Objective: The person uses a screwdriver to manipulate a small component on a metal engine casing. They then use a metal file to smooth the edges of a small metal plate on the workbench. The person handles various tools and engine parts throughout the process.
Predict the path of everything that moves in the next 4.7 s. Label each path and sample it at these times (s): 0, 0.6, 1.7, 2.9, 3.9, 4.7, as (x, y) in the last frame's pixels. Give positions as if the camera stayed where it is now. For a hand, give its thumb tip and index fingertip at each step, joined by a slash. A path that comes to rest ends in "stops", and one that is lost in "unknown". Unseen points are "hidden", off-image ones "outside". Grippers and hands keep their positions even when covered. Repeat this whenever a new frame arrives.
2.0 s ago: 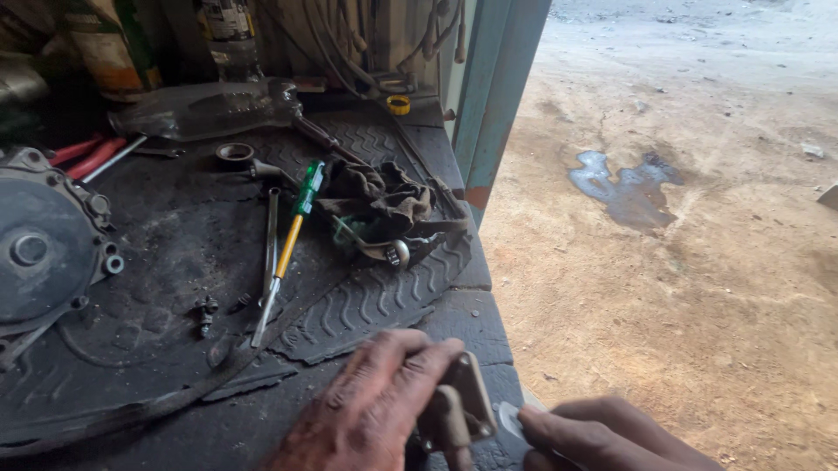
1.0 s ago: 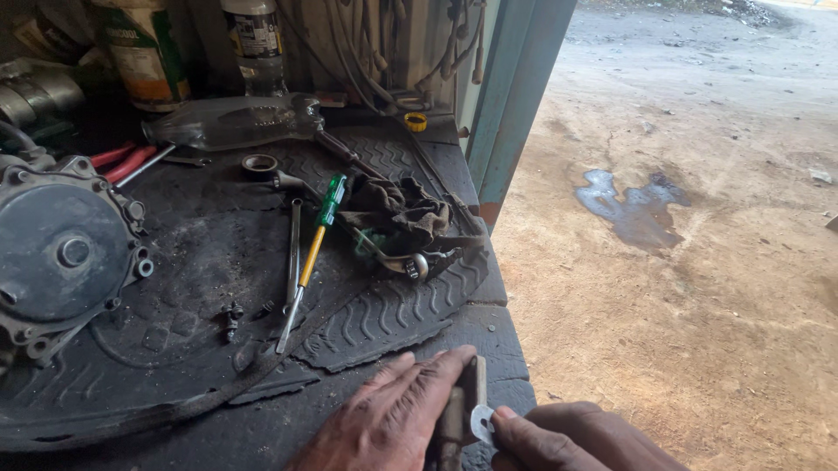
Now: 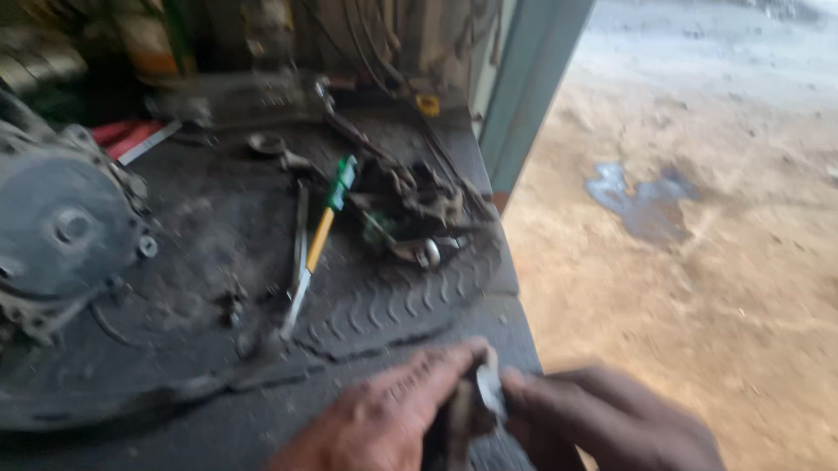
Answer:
small metal plate with pipe fitting: (466, 409) (468, 407) (471, 405) (475, 395) (471, 432) (447, 393)
long flat hacksaw blade: (491, 391) (491, 374) (485, 432) (500, 418) (489, 396) (504, 370)
left hand: (447, 422)/(469, 342) (421, 409)/(470, 341) (453, 439)/(472, 345) (470, 427)/(462, 341) (460, 417)/(465, 348) (460, 422)/(447, 364)
right hand: (536, 417)/(522, 377) (527, 417)/(510, 380) (520, 416)/(506, 401) (530, 465)/(511, 421) (542, 442)/(517, 409) (525, 403)/(518, 379)

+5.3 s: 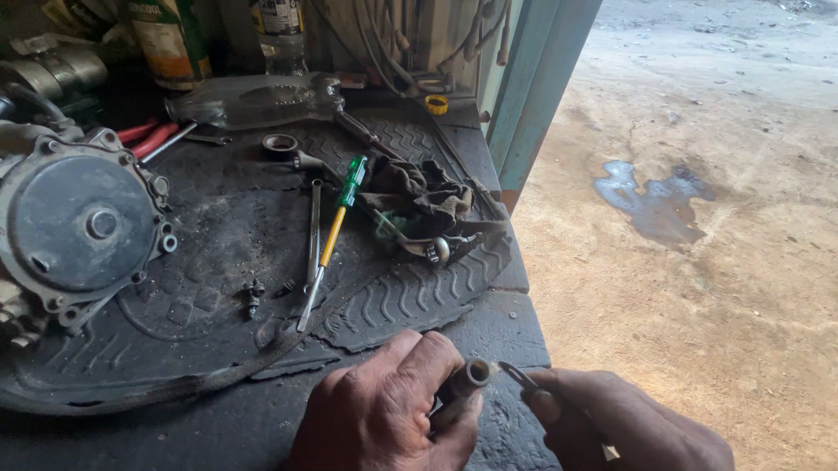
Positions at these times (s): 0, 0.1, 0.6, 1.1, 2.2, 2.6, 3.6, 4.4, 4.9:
small metal plate with pipe fitting: (463, 383) (460, 386) (464, 380) (453, 398) (463, 397) (462, 390) (453, 376) (453, 350) (464, 367)
long flat hacksaw blade: (521, 379) (513, 373) (502, 377) (507, 360) (490, 375) (503, 338) (535, 352) (544, 357) (485, 417)
left hand: (471, 402)/(446, 380) (471, 399)/(447, 379) (472, 399)/(436, 386) (472, 404)/(437, 379) (467, 395)/(437, 385) (465, 394)/(434, 383) (470, 399)/(463, 360) (453, 387)/(446, 318) (461, 408)/(441, 313)
right hand: (540, 399)/(543, 379) (544, 396)/(538, 383) (515, 385)/(521, 378) (531, 353)/(528, 345) (526, 358)/(526, 351) (521, 369)/(518, 362) (543, 373)/(548, 354) (548, 381)/(548, 356) (503, 453)/(498, 403)

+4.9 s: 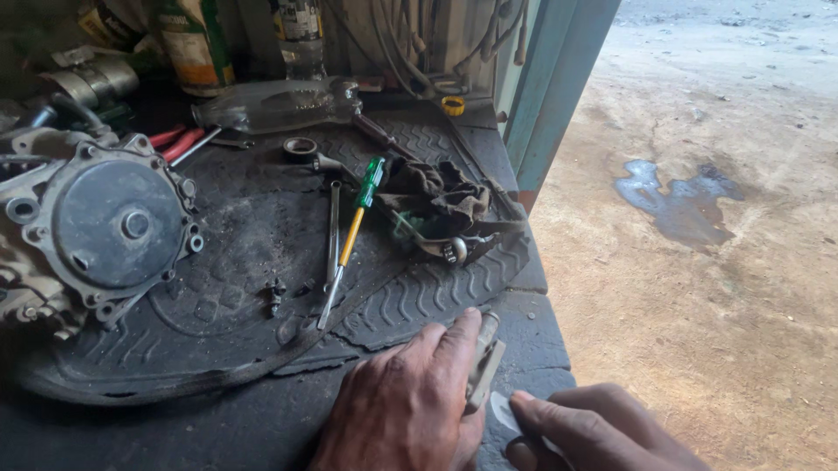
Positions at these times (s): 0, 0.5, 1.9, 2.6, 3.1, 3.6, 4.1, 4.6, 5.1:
small metal plate with pipe fitting: (486, 364) (491, 356) (487, 353) (489, 349) (489, 352) (469, 356) (470, 357) (477, 374) (499, 334)
long flat hacksaw blade: (507, 413) (493, 418) (500, 370) (490, 390) (486, 399) (496, 374) (501, 371) (507, 357) (555, 370)
left hand: (483, 404)/(463, 310) (478, 388)/(461, 336) (471, 387)/(464, 336) (478, 399)/(465, 330) (483, 394)/(467, 335) (476, 384)/(464, 323) (471, 372)/(474, 331) (445, 415)/(495, 303) (520, 357)/(498, 314)
right hand: (526, 450)/(520, 400) (532, 428)/(536, 417) (523, 414)/(523, 384) (512, 411)/(507, 373) (518, 423)/(513, 380) (514, 399)/(516, 372) (512, 387)/(515, 363) (513, 384)/(522, 356) (555, 376)/(553, 354)

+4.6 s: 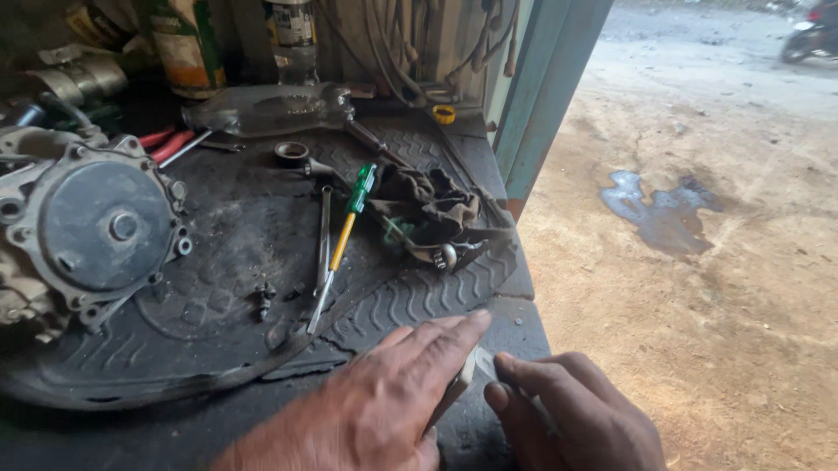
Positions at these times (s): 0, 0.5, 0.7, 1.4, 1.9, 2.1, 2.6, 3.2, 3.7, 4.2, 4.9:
small metal plate with pipe fitting: (458, 383) (480, 343) (481, 352) (482, 352) (485, 339) (483, 344) (477, 349) (466, 344) stops
long flat hacksaw blade: (488, 366) (536, 378) (521, 376) (505, 366) (481, 376) (492, 376) (497, 367) (498, 348) (497, 341) (482, 328) (480, 337)
left hand: (427, 425)/(476, 312) (501, 366)/(479, 324) (480, 371)/(482, 324) (485, 358)/(481, 327) (467, 353)/(477, 324) (478, 361)/(475, 325) (476, 357)/(475, 328) (466, 356)/(472, 324) (464, 361)/(466, 322) (463, 349)/(464, 316) (464, 350)/(467, 315)
right hand: (495, 393)/(503, 365) (536, 384)/(534, 362) (529, 395)/(532, 370) (518, 429)/(510, 386) (502, 422)/(492, 384) (506, 422)/(496, 372) (533, 414)/(511, 372) (516, 368)/(515, 340) (511, 370)/(511, 334) (492, 339)/(500, 317) (501, 351)/(507, 324)

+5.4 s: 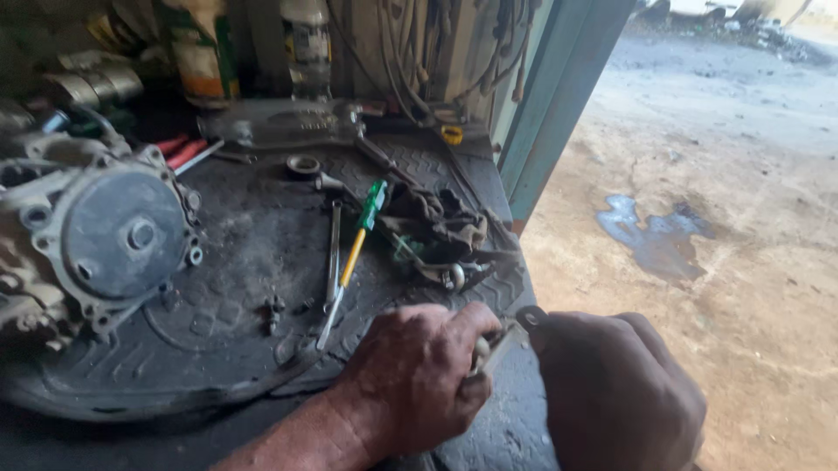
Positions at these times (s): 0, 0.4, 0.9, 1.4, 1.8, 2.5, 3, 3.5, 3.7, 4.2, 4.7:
small metal plate with pipe fitting: (488, 351) (487, 353) (494, 360) (479, 361) (489, 362) (483, 363) (484, 353) (495, 342) (489, 350) (473, 358) (478, 354)
long flat hacksaw blade: (530, 318) (522, 327) (528, 321) (494, 344) (530, 346) (534, 332) (518, 331) (477, 356) (544, 321) (492, 347) (513, 342)
left hand: (478, 366)/(484, 332) (478, 366)/(486, 331) (480, 374)/(487, 334) (478, 369)/(480, 329) (486, 366)/(458, 342) (476, 379)/(454, 364) (477, 366)/(451, 366) (472, 365)/(451, 359) stops
right hand: (540, 336)/(548, 329) (537, 343)/(537, 341) (538, 339)/(541, 331) (514, 353)/(520, 339) (542, 364)/(548, 349) (548, 357)/(550, 334) (526, 352)/(530, 345) (499, 371)/(506, 354) (549, 332)/(555, 328) (506, 359)/(517, 342) (515, 360)/(520, 340)

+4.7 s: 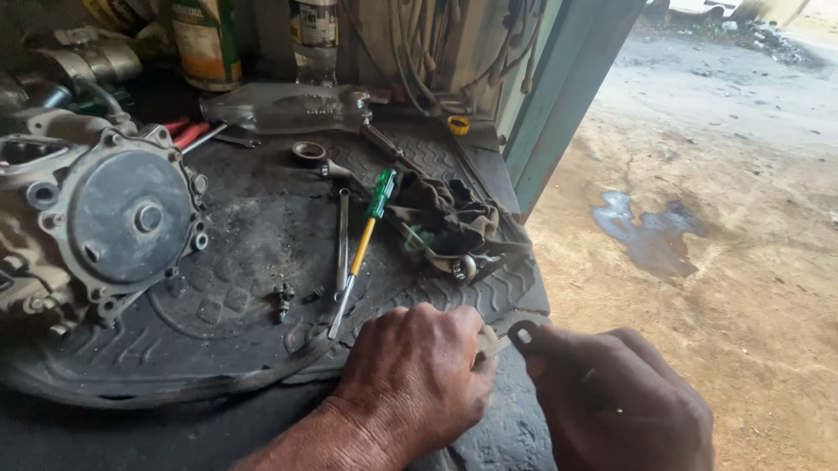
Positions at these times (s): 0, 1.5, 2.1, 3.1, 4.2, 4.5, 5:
small metal plate with pipe fitting: (488, 347) (492, 328) (496, 330) (494, 337) stops
long flat hacksaw blade: (525, 336) (773, 410) (717, 286) (689, 214) (692, 212) (684, 215) (681, 225)
left hand: (485, 353)/(461, 349) (485, 358)/(469, 318) (489, 355)/(468, 326) (479, 350)/(470, 355) (483, 353)/(468, 344) stops
right hand: (527, 354)/(532, 334) (553, 377)/(567, 336) (550, 399)/(568, 357) (557, 296)/(564, 272) (537, 293)/(548, 279) (542, 288)/(555, 269) (542, 284)/(551, 268)

